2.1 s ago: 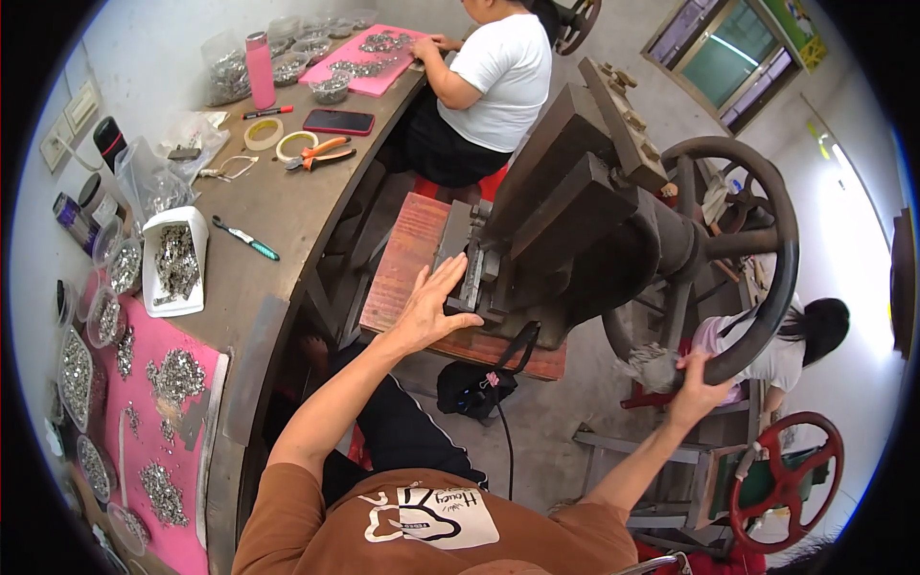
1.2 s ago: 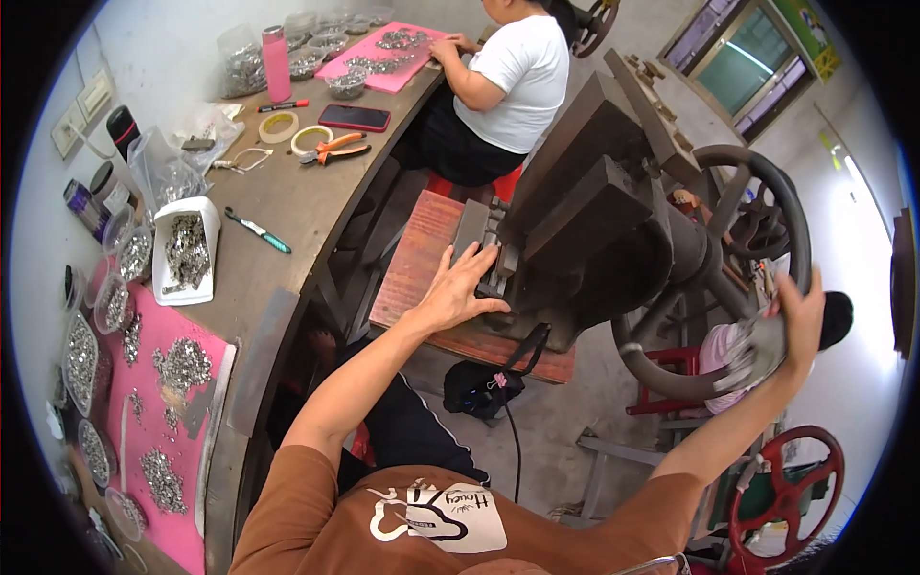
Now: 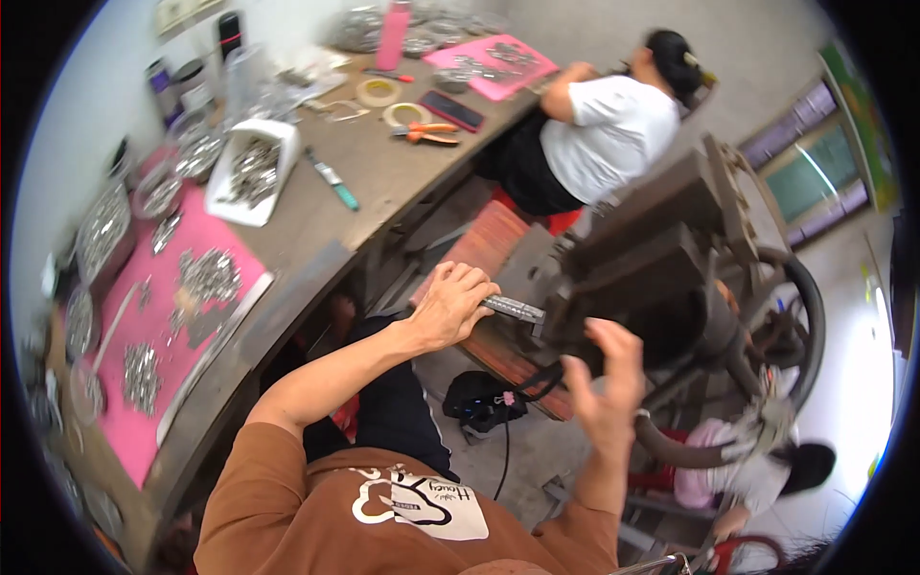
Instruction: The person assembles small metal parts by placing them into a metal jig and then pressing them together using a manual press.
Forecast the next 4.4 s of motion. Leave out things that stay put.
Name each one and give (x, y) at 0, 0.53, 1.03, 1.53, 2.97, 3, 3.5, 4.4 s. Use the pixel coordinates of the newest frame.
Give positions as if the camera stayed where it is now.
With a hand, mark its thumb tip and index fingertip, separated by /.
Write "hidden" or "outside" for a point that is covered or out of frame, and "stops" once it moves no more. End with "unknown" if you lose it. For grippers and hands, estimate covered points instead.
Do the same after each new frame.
dark steel slotted jig base: (506, 308) (254, 353) (233, 360) (224, 372) stops
long steel jig cover bar: (509, 305) (247, 350) (223, 362) (172, 442) (177, 430) stops
silver metal link strip: hidden hidden hidden (218, 370) (214, 367) (214, 367) (210, 364) (224, 314)
left hand: (486, 314)/(496, 295) (243, 378)/(228, 360) (219, 378)/(208, 363) (178, 451)/(171, 438) (210, 389)/(194, 376) (210, 389)/(194, 377) (202, 389)/(194, 377) (214, 325)/(231, 307)
right hand: (567, 359)/(593, 322) (286, 335)/(264, 321) (252, 360)/(229, 328) (247, 359)/(231, 330) (239, 342)/(230, 342) (241, 342)/(231, 342) (229, 339)/(227, 338) (220, 301)/(226, 302)

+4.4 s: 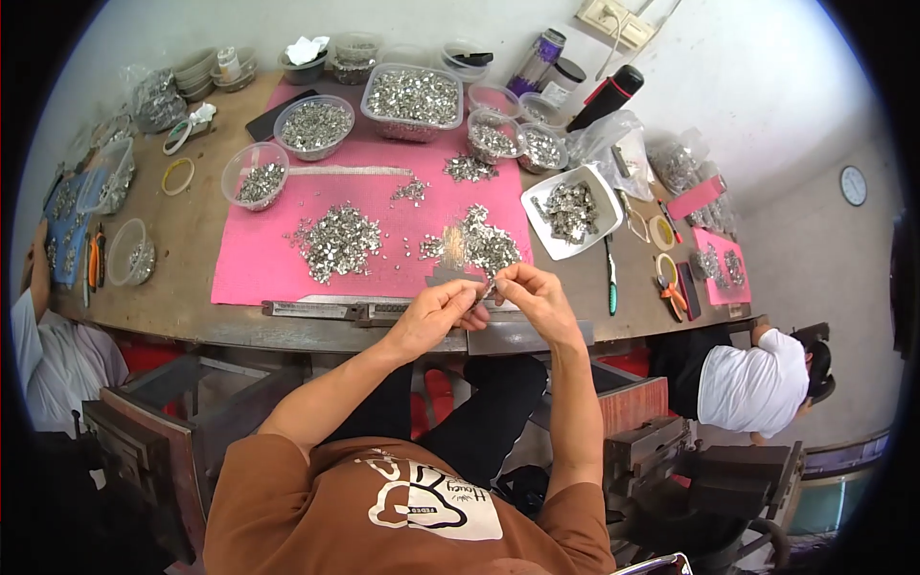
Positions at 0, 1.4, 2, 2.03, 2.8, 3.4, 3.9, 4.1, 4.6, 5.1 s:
left hand: (472, 290)/(489, 289) (474, 299)/(472, 291) (455, 263)/(455, 257) (455, 263)/(454, 257) (424, 286)/(423, 284) (427, 310)/(424, 305) (424, 306)/(429, 300) (440, 311)/(435, 296) (402, 306)/(406, 298) (399, 308)/(402, 301)
right hand: (497, 282)/(493, 284) (505, 289)/(509, 286) (503, 295)/(505, 290) (503, 295)/(506, 291) (493, 292)/(500, 292) (461, 308)/(463, 306) (446, 311)/(446, 306) (494, 301)/(493, 294) (506, 288)/(507, 285) (505, 294)/(508, 291)

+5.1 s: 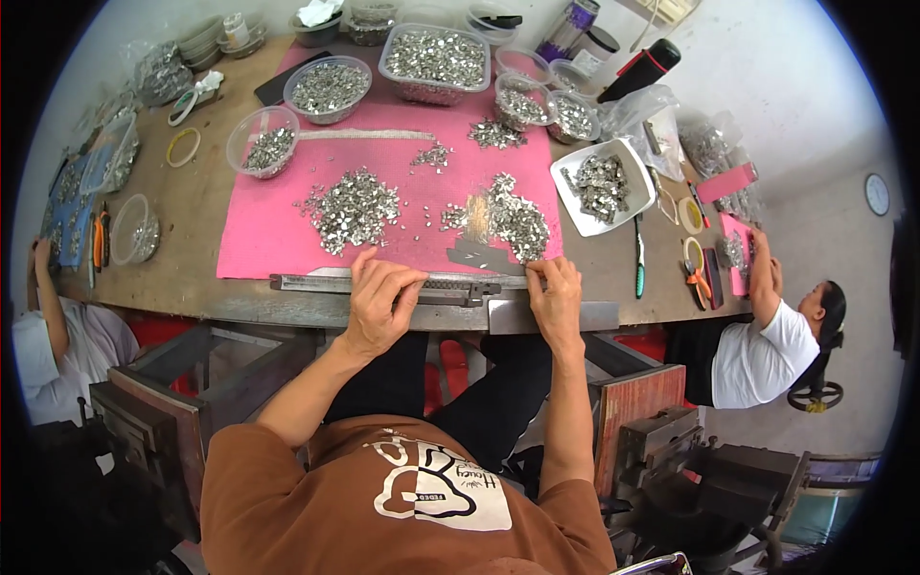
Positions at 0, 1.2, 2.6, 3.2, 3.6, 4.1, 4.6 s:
dark steel slotted jig base: (441, 292) (441, 292) (441, 292) (441, 292) (441, 292) (427, 290) (419, 287)
left hand: (417, 282)/(420, 276) (451, 280)/(448, 271) (443, 282)/(446, 271) (437, 282)/(443, 271) (434, 278)/(443, 265) (399, 306)/(384, 270) (395, 301)/(383, 261)
right hand: (529, 269)/(532, 267) (474, 285)/(476, 278) (532, 188)/(535, 185) (529, 189)/(530, 187) (522, 211)/(524, 208) (475, 294)/(476, 286) (470, 284)/(472, 275)

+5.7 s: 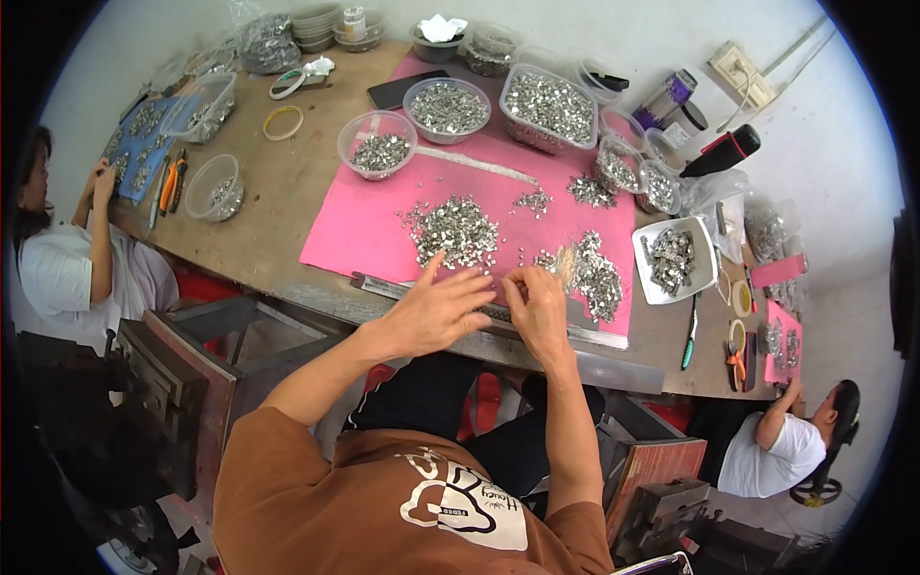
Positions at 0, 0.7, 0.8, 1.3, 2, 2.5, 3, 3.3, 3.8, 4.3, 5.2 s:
left hand: (484, 326)/(487, 290) (491, 285)/(495, 281) (490, 287)/(497, 281) (478, 283)/(480, 279) (471, 302)/(469, 298) (462, 280)/(462, 277) (465, 283)/(463, 280) (466, 291)/(464, 286) (473, 312)/(471, 305) (484, 312)/(480, 298) (476, 313)/(475, 306)
right hand: (504, 283)/(508, 282) (512, 297)/(513, 293) (514, 294)/(514, 289) (512, 293)/(516, 290) (487, 314)/(492, 310) (491, 271)/(491, 267) (495, 315)/(498, 310) (494, 316)/(496, 312) (480, 266)/(484, 263) (492, 269)/(495, 266) (497, 322)/(499, 312)

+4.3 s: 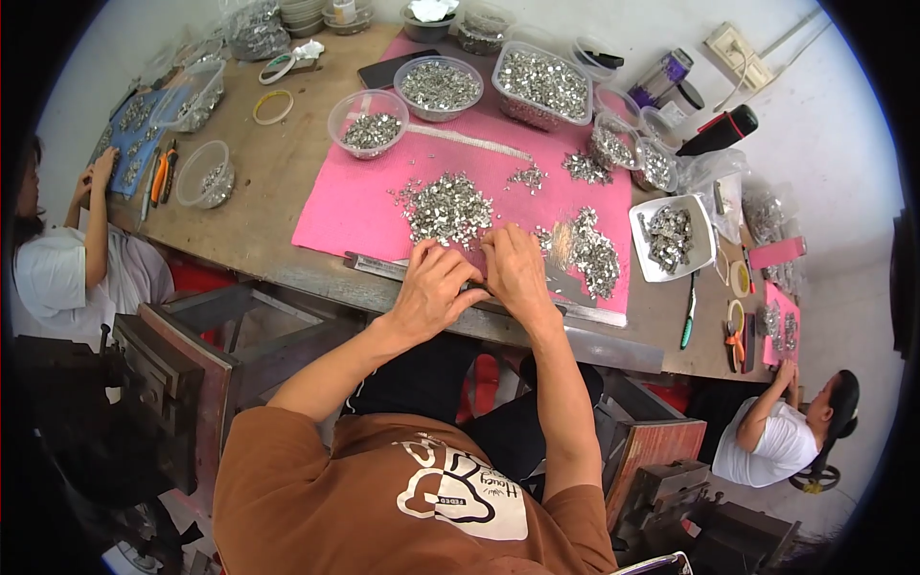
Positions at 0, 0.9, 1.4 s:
right hand: (486, 247)/(489, 243) (492, 300)/(494, 290) (488, 241)/(487, 234)

